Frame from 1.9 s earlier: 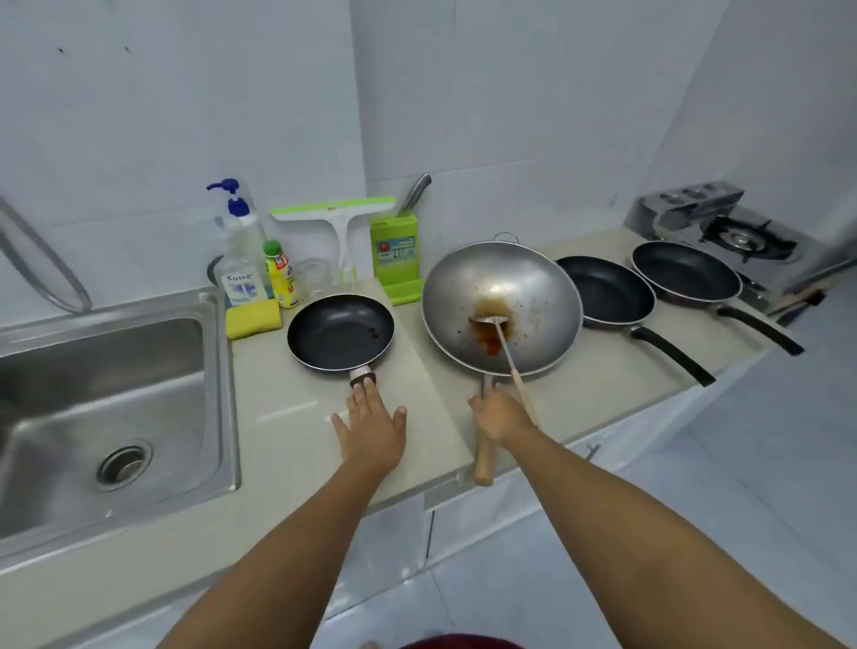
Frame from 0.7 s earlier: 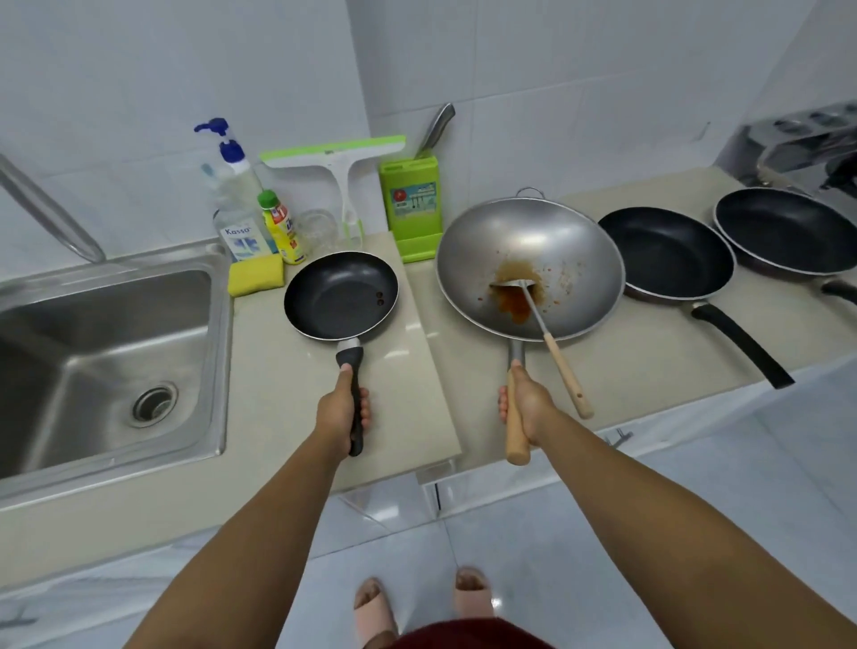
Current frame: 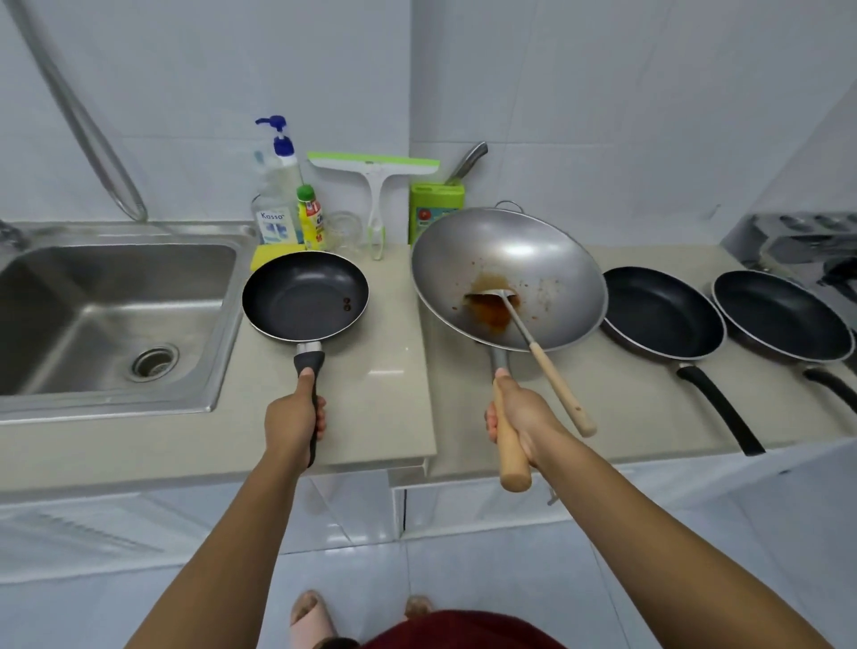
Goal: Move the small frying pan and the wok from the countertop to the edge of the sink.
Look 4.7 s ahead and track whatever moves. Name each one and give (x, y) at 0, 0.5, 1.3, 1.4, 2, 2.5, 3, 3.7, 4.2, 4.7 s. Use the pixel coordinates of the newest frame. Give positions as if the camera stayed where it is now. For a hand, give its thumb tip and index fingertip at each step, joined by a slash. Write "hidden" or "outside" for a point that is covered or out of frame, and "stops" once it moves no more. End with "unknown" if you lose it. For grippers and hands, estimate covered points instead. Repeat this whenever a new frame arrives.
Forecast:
small black frying pan: (305, 297) (138, 331) (119, 380) (113, 390) outside outside hidden hidden outside outside
steel wok with wooden handle: (509, 281) (425, 260) (388, 328) (372, 349) (159, 444) outside outside outside outside outside
metal spatula with wooden handle: (537, 352) (461, 328) (462, 388) (455, 411) (315, 457) (63, 449) outside outside outside outside
left hand: (308, 370)/(324, 406) (175, 421)/(213, 455) (134, 476)/(168, 516) (123, 489)/(157, 532) outside outside outside unknown
right hand: (501, 368)/(488, 404) (429, 344)/(417, 380) (389, 435)/(371, 493) (375, 465)/(355, 525) (203, 568)/(195, 643) outside outside outside outside outside

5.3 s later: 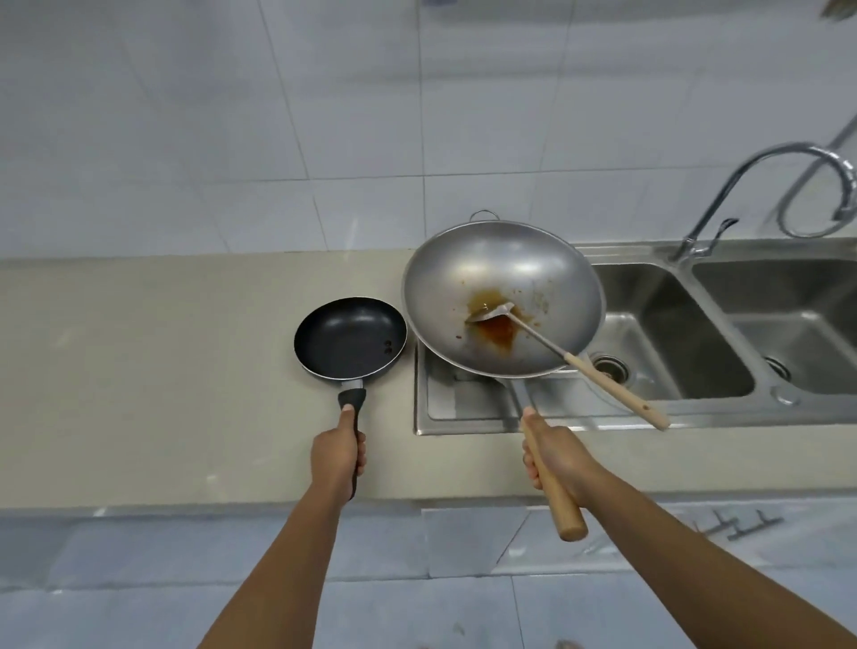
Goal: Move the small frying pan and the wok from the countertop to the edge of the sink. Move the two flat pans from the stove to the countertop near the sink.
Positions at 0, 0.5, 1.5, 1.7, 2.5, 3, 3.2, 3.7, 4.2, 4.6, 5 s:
steel wok with wooden handle: (503, 300) (504, 298) (586, 323) stops
metal spatula with wooden handle: (572, 360) (569, 368) (565, 333) stops
left hand: (349, 409)/(365, 442) (340, 395)/(352, 423) outside/(833, 385) outside outside outside outside outside outside outside outside
right hand: (529, 408)/(523, 450) (518, 411)/(511, 437) outside outside outside outside outside outside outside outside outside

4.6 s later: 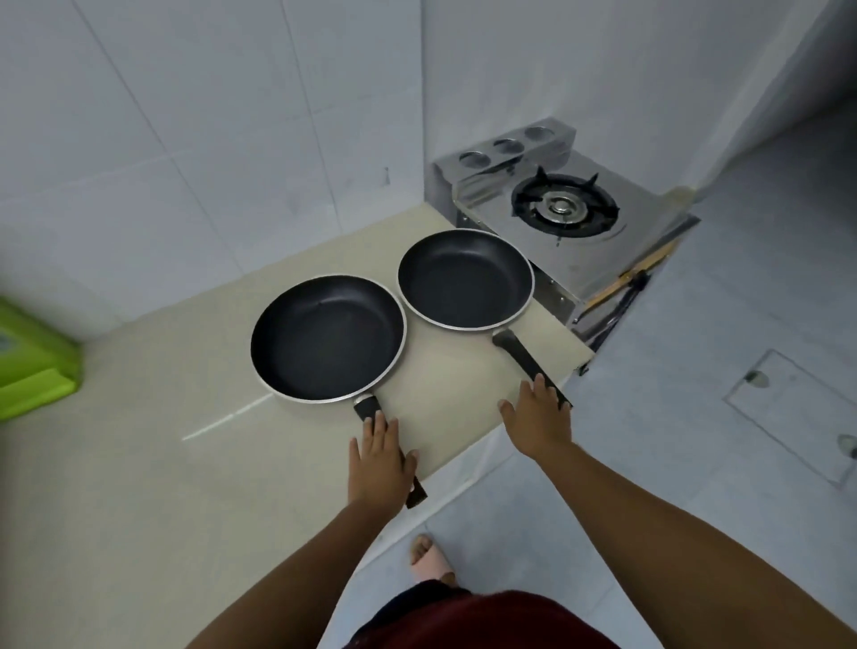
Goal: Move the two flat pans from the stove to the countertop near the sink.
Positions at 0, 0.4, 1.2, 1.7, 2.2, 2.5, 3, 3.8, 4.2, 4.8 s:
large black flat pan: (329, 339) (330, 338) (338, 349) (262, 517) outside outside hidden hidden hidden hidden
large black flat pan: (466, 280) (467, 278) (473, 279) (386, 333) (259, 618) outside outside hidden hidden hidden
left hand: (411, 444)/(390, 414) (398, 434)/(365, 409) (407, 422)/(434, 441) (395, 569)/(435, 575) outside outside outside unknown
right hand: (504, 399)/(527, 381) (505, 364)/(527, 352) (516, 339)/(540, 366) (469, 384)/(500, 406) (408, 617)/(460, 605) outside outside unknown

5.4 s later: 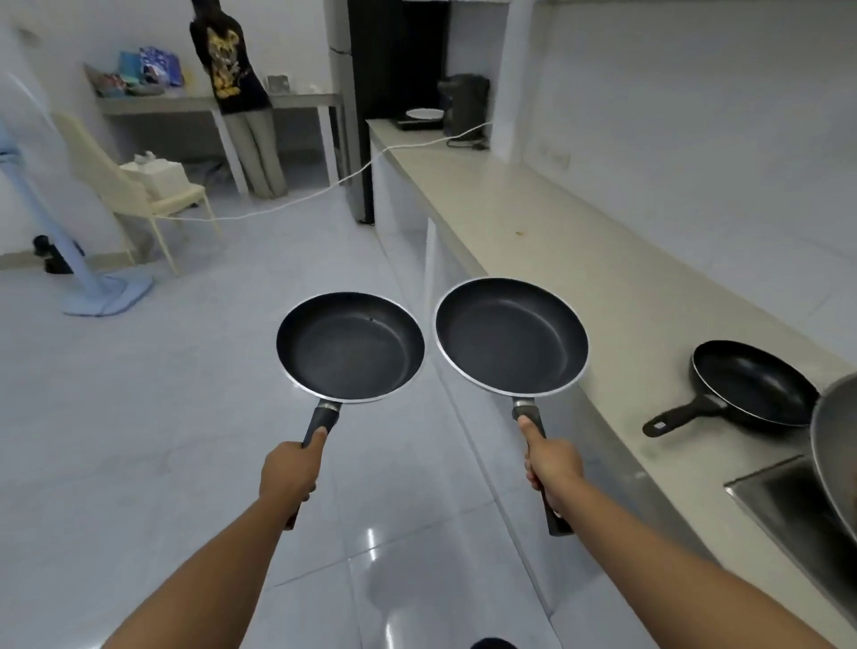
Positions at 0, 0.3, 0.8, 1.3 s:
large black flat pan: (351, 347) (403, 254) (484, 213) (527, 213)
large black flat pan: (510, 337) (550, 269) (596, 256) (602, 267)
left hand: (320, 430)/(315, 470) (370, 317)/(366, 344) (445, 251)/(435, 270) (484, 239)/(469, 252)
right hand: (522, 417)/(528, 457) (541, 339)/(539, 369) (571, 311)/(557, 334) (559, 310)/(537, 323)

